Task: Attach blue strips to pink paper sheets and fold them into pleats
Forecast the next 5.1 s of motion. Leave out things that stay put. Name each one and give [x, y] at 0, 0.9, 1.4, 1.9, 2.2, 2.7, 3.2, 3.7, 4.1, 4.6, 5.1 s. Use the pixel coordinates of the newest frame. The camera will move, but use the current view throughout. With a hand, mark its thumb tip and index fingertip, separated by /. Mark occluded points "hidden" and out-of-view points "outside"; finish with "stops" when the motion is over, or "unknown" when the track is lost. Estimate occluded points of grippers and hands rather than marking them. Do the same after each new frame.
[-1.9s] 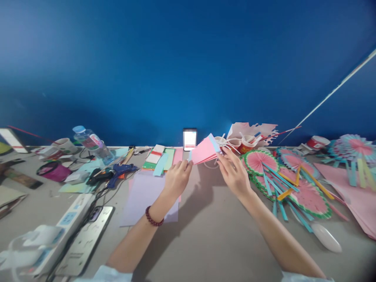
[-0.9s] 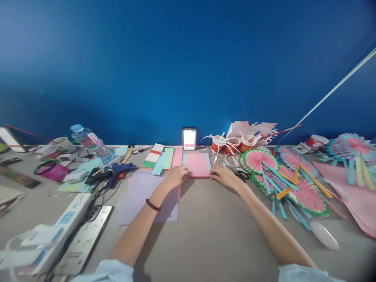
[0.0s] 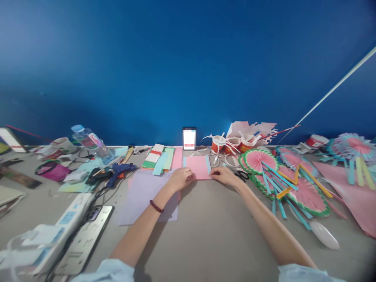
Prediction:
pink paper sheet with blue edge strips: [197, 167] [198, 167] [198, 167] [197, 165] [203, 169] [207, 182] [208, 196] [205, 189] [207, 195] [208, 193] [205, 187]
left hand: [195, 178]/[194, 179] [199, 179]/[200, 180] [198, 179]/[198, 181] [197, 175]/[197, 176] [201, 174]/[200, 171] [205, 175]/[208, 178] [205, 178]/[209, 185] [207, 178]/[210, 180] [206, 177]/[209, 186] [207, 178]/[211, 184] [203, 175]/[205, 177]
right hand: [211, 176]/[210, 177] [211, 177]/[210, 179] [212, 177]/[210, 178] [209, 176]/[208, 177] [211, 170]/[210, 171] [214, 173]/[212, 171] [214, 174]/[216, 174] [212, 175]/[212, 173] [212, 176]/[213, 175] [210, 178]/[212, 178] [214, 172]/[215, 171]

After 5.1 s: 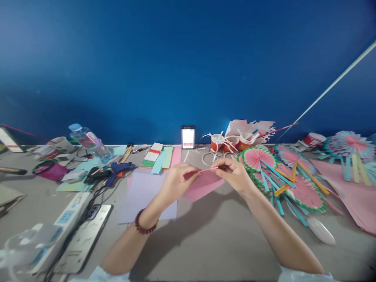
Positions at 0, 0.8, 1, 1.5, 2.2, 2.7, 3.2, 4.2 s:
pink paper sheet with blue edge strips: [203, 184] [202, 190] [203, 189] [202, 190] [204, 198] [206, 195] [203, 193] [205, 196]
right hand: [212, 169]/[213, 168] [206, 177]/[206, 173] [208, 173]/[208, 175] [208, 173]/[210, 174] [207, 175]/[204, 176] [208, 172]/[207, 175] [207, 174]/[205, 176] [208, 174]/[209, 178]

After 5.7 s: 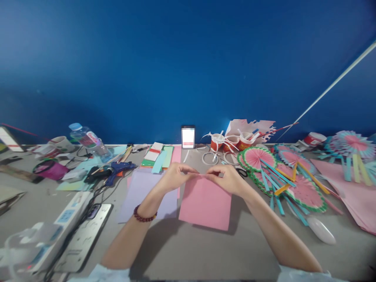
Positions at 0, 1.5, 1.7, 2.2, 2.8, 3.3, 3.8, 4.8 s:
pink paper sheet with blue edge strips: [206, 201] [203, 199] [202, 197] [193, 186] [194, 188] [194, 187] [194, 183] [197, 186]
left hand: [199, 175]/[200, 176] [195, 165]/[198, 159] [196, 168]/[197, 159] [186, 159]/[185, 156] [185, 159]/[184, 156] [184, 160]/[184, 156] [183, 160]/[183, 158] [183, 166]/[183, 161]
right hand: [207, 174]/[205, 179] [204, 174]/[203, 178] [203, 175]/[203, 177] [208, 175]/[206, 174] [209, 171]/[206, 171] [210, 172]/[208, 172] [211, 169]/[207, 169] [214, 166]/[211, 165]

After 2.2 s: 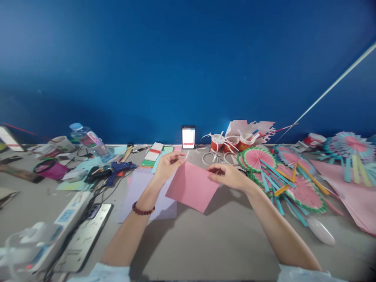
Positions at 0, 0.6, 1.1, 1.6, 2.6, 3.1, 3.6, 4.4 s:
pink paper sheet with blue edge strips: [193, 186] [195, 189] [195, 187] [195, 183] [197, 186] [197, 183] [196, 172] [205, 160]
left hand: [187, 159]/[186, 156] [186, 159]/[185, 156] [185, 160]/[185, 156] [184, 160]/[184, 158] [184, 166]/[184, 161] [183, 165]/[183, 161] [192, 165]/[194, 165] [193, 170]/[195, 171]
right hand: [209, 176]/[206, 174] [209, 172]/[207, 172] [210, 172]/[208, 172] [212, 169]/[208, 169] [215, 167]/[212, 165] [215, 165]/[213, 163] [211, 163]/[211, 161] [219, 159]/[218, 158]

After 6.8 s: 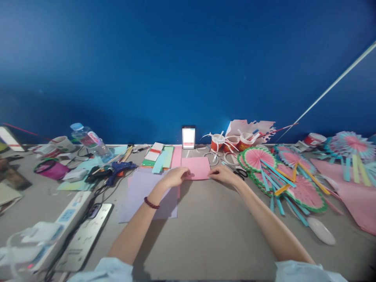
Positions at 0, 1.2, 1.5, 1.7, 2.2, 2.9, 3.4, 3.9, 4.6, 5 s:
pink paper sheet with blue edge strips: [196, 168] [196, 168] [197, 167] [196, 165] [201, 167] [202, 185] [202, 189] [204, 191] [201, 190] [203, 193]
left hand: [189, 177]/[191, 175] [197, 180]/[196, 178] [196, 178]/[196, 178] [195, 175]/[194, 176] [196, 170]/[195, 169] [201, 174]/[207, 174] [202, 173]/[207, 174] [201, 174]/[208, 172] [198, 173]/[203, 177] [201, 176]/[206, 176]
right hand: [210, 176]/[208, 177] [212, 177]/[209, 177] [211, 176]/[209, 178] [210, 180]/[208, 175] [209, 167]/[207, 167] [210, 170]/[206, 168] [208, 170]/[205, 169] [208, 170]/[206, 171] [209, 168]/[208, 169] [206, 173]/[206, 174]

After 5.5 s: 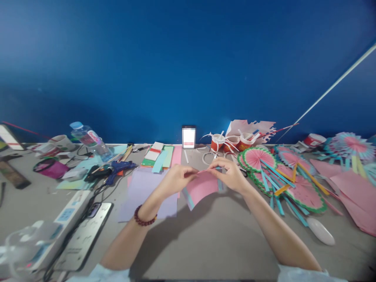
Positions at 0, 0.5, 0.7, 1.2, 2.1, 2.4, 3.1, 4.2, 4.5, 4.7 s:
pink paper sheet with blue edge strips: [202, 186] [201, 189] [202, 191] [207, 192] [205, 190] [204, 190] [208, 183] [208, 186] [208, 192] [209, 193]
right hand: [209, 169]/[209, 171] [207, 174]/[204, 173] [205, 176]/[204, 178] [209, 172]/[210, 176] stops

